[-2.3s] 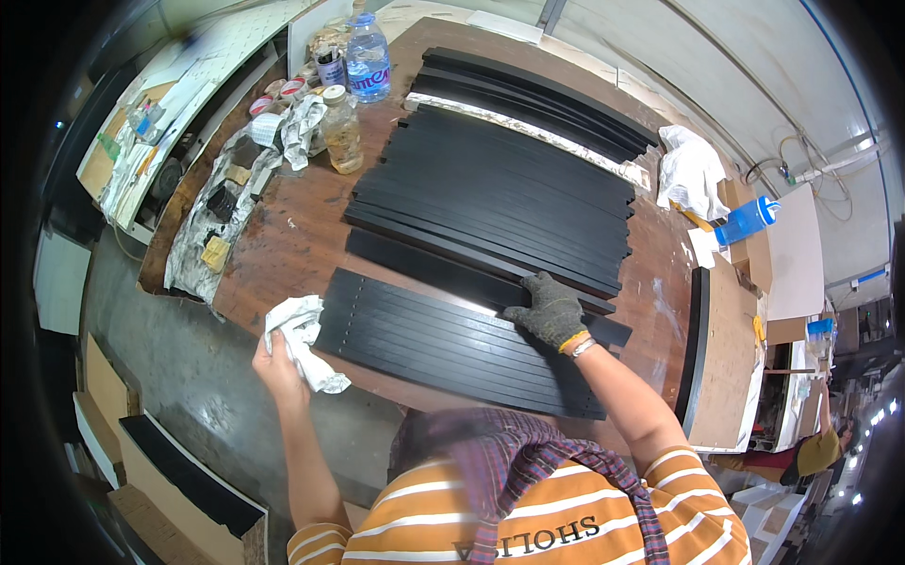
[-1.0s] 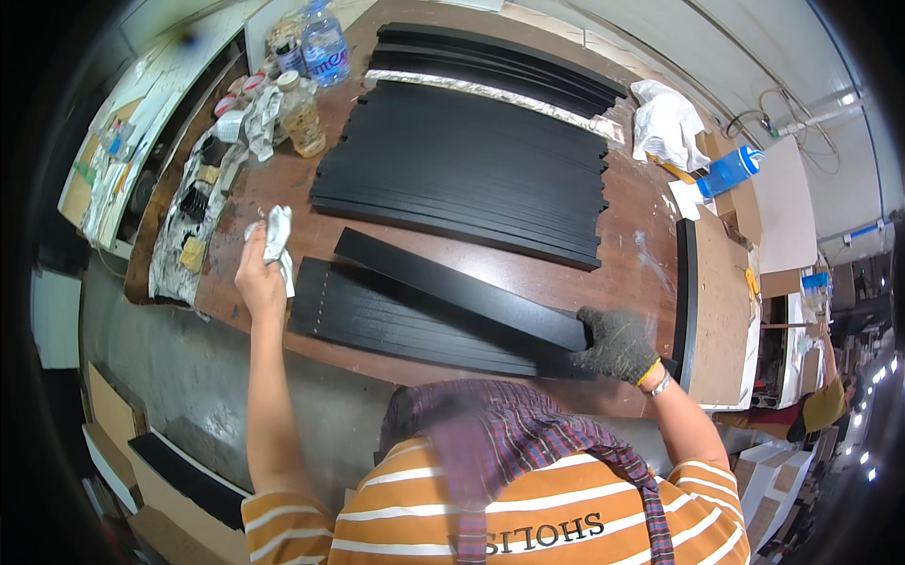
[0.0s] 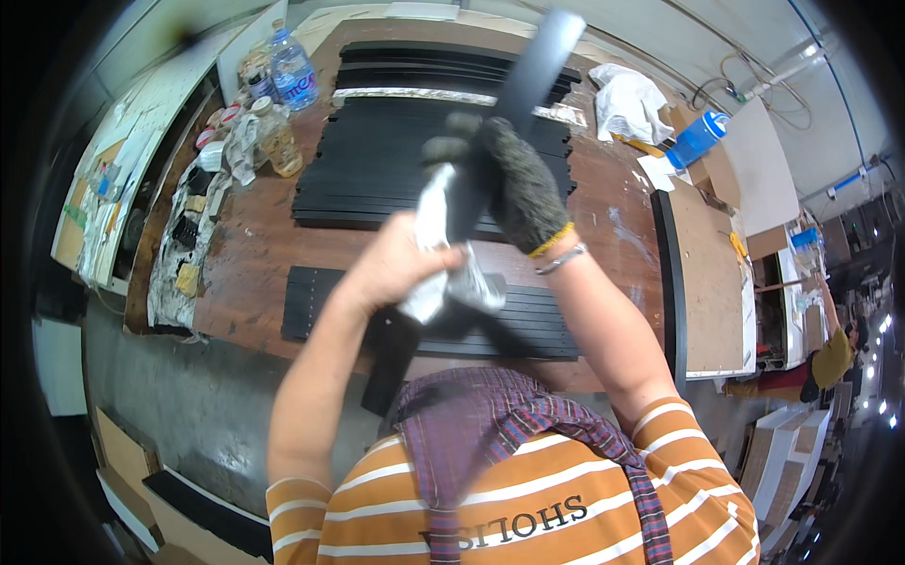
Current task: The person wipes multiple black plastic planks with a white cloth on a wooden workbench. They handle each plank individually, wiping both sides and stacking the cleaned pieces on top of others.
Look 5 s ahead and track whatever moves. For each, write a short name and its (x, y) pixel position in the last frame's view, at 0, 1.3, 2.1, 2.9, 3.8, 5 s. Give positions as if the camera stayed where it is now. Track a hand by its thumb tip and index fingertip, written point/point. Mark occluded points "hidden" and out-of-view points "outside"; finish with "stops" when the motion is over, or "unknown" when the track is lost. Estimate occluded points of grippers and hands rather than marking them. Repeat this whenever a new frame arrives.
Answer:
white wiping cloth: (441, 261) (445, 283) (331, 232) (387, 248) (439, 292) (409, 252)
black plastic plank: (467, 205) (565, 231) (474, 316) (457, 324) (440, 289) (436, 282)
left hand: (444, 256)/(440, 244) (440, 326)/(427, 309) (309, 249)/(302, 245) (394, 271)/(403, 238) (438, 295)/(426, 269) (409, 261)/(384, 228)
right hand: (470, 151)/(471, 144) (661, 157)/(626, 155) (531, 334)/(533, 298) (496, 384)/(512, 353) (493, 380)/(511, 346) (502, 369)/(479, 356)

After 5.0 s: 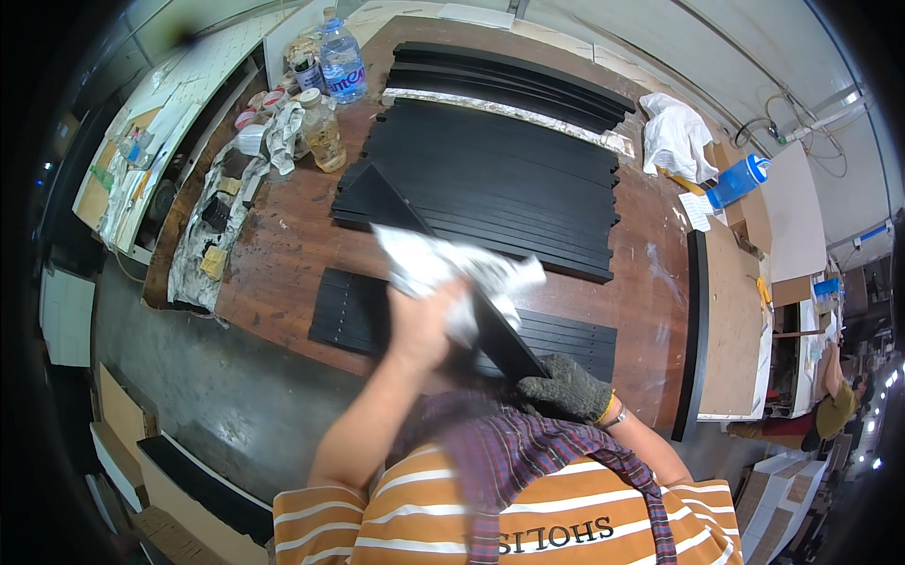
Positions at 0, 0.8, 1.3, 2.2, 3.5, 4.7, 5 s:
white wiping cloth: (452, 273) (260, 329) (291, 329) (480, 294) (506, 199) (402, 374) (495, 284)
black plastic plank: (478, 308) (476, 270) (470, 253) (456, 258) stops
black plastic plank: (441, 293) (441, 293) (441, 293) (528, 300) (574, 234) (675, 318) (626, 312)
left hand: (452, 282)/(430, 245) (227, 324)/(221, 315) (263, 320)/(246, 311) (455, 307)/(470, 279) (517, 262)/(517, 228) (386, 365)/(378, 358) (466, 292)/(469, 283)
right hand: (528, 397)/(507, 381) (500, 313)/(514, 291) (491, 271)/(495, 260) (538, 341)/(547, 310) (602, 197)/(593, 185) (752, 248)/(728, 239) (704, 216)/(676, 211)

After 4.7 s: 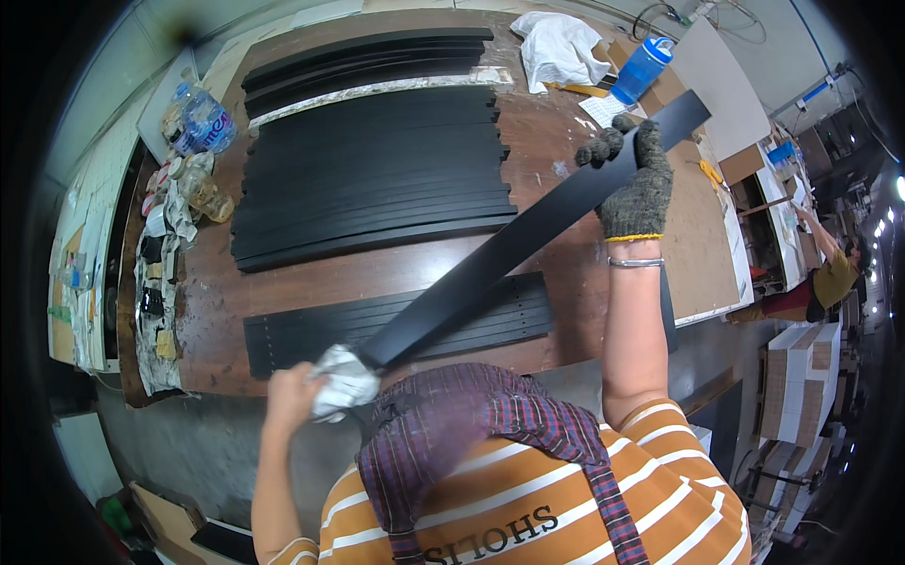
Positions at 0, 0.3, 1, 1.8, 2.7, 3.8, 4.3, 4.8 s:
white wiping cloth: (344, 381) (371, 268) (411, 322) (335, 308) (451, 217) (261, 311) (262, 273) (369, 297)
black plastic plank: (516, 240) (454, 254) (485, 219) (495, 189) (392, 269) (389, 298) (376, 301) (396, 331)
left hand: (325, 379)/(317, 375) (342, 287)/(348, 276) (403, 353)/(386, 344) (333, 301)/(332, 290) (411, 274)/(418, 232) (244, 316)/(251, 303) (291, 324)/(282, 307) (359, 322)/(371, 281)
right hand: (653, 123)/(619, 123) (573, 108)/(537, 115) (518, 147)/(511, 148) (556, 121)/(538, 100) (458, 198)/(414, 234) (447, 329)/(451, 282) (434, 323)/(430, 279) (437, 369)/(446, 336)

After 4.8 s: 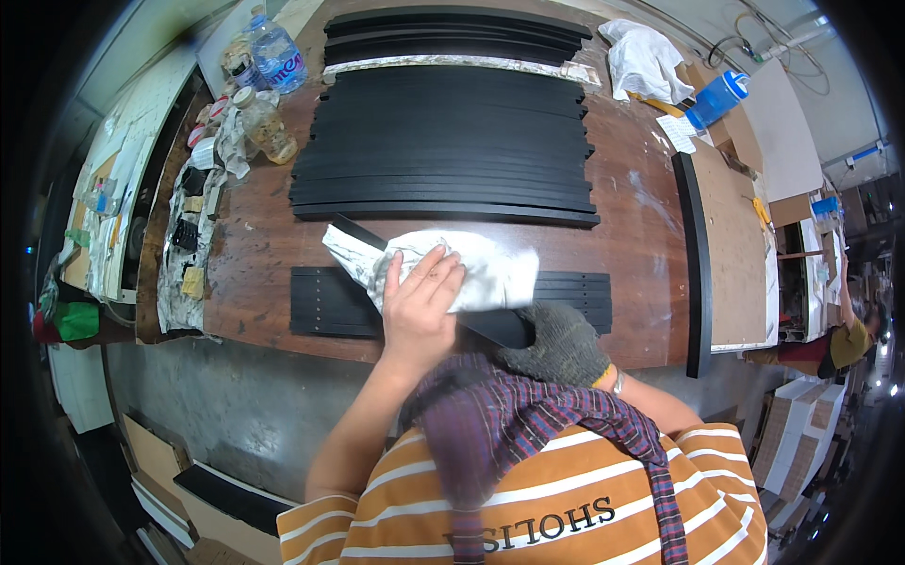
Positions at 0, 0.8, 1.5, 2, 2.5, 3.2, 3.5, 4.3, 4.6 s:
white wiping cloth: (450, 268) (429, 284) (412, 292) (402, 295) (408, 294) (411, 285) (415, 281) (423, 292) (424, 294)
black plastic plank: (478, 308) (450, 267) (457, 248) (452, 261) (451, 261) (451, 211) (485, 66) (458, 19) (456, 18)
left hand: (432, 292)/(456, 252) (391, 252)/(402, 265) (378, 272)/(377, 257) (379, 273)/(375, 255) (387, 272)/(384, 255) (395, 270)/(387, 251) (408, 279)/(394, 263) (423, 304)/(407, 290) (423, 304)/(407, 292)
right hand: (503, 353)/(514, 321) (529, 297)/(526, 253) (573, 254)/(569, 216) (559, 277)/(556, 246) (562, 279)/(562, 250) (552, 253)/(556, 208) (569, 115)/(573, 77) (524, 33)/(522, 13) (521, 37)/(517, 16)

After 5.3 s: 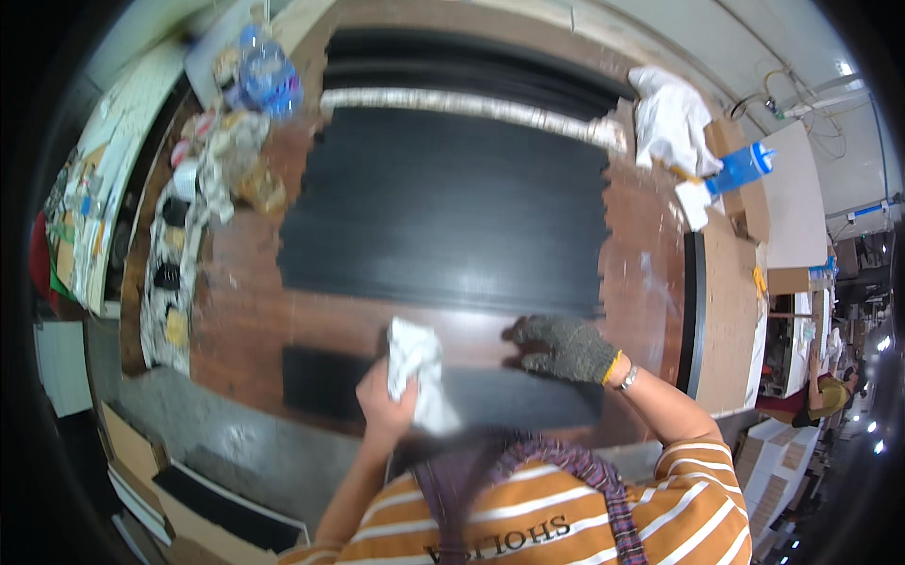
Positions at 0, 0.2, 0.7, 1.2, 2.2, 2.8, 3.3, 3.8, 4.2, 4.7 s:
white wiping cloth: (419, 370) (413, 368) (308, 381) (343, 298) (377, 302) (357, 268) (515, 282) (608, 309) (390, 394) (510, 365)
black plastic plank: (452, 370) (452, 370) (450, 352) (484, 393) (484, 363) (483, 317) (597, 314) (667, 376) (694, 370) (624, 338)
left hand: (413, 378)/(399, 357) (396, 372)/(383, 355) (275, 380)/(260, 361) (320, 333)/(327, 304) (427, 349)/(418, 299) (396, 299)/(396, 273) (485, 350)/(484, 338) (559, 391)/(550, 315) (384, 366)/(390, 352) (490, 411)/(481, 401)
right hand: (520, 360)/(516, 336) (513, 365)/(515, 349) (509, 348)/(510, 336) (546, 424)/(557, 385) (532, 428)/(558, 387) (510, 408)/(542, 368) (659, 269)/(639, 274) (736, 351)/(717, 327) (797, 361)/(779, 337) (706, 285)/(680, 269)

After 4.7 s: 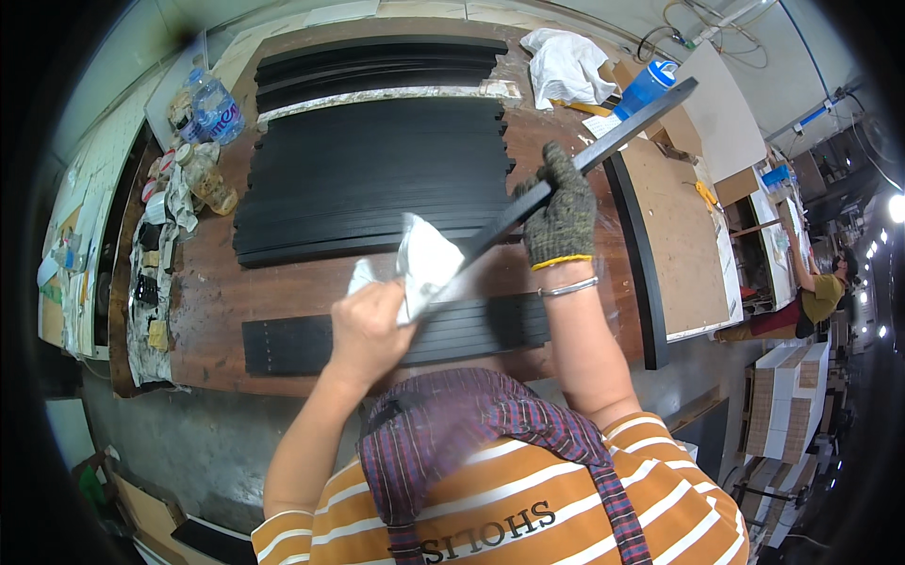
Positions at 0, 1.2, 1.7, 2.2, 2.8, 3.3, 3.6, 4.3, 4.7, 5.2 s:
white wiping cloth: (420, 266) (424, 272) (424, 243) (219, 295) (212, 389) (230, 384) (239, 361) (279, 283) (353, 285) (377, 196)
black plastic plank: (516, 212) (524, 223) (431, 256) (420, 311) (368, 260) stops
black plastic plank: (431, 308) (431, 308) (431, 308) (431, 308) (431, 308) (431, 308) (347, 308) (354, 335) (348, 332) (159, 187)
left hand: (415, 318)/(400, 304) (400, 340)/(409, 333) (456, 300)/(449, 279) (200, 303)/(197, 294) (195, 405)/(192, 395) (214, 398)/(211, 387) (218, 371)/(218, 359) (262, 294)/(264, 293) (332, 299)/(327, 287) (364, 199)/(351, 161)
right hand: (580, 144)/(555, 144) (583, 166)/(576, 147) (457, 296)/(440, 264) (469, 328)/(461, 341) (376, 277)/(369, 254) (398, 291)/(411, 276) (444, 302)/(451, 296) (473, 345)/(476, 313) (474, 354)/(485, 325) (388, 288)/(405, 244)

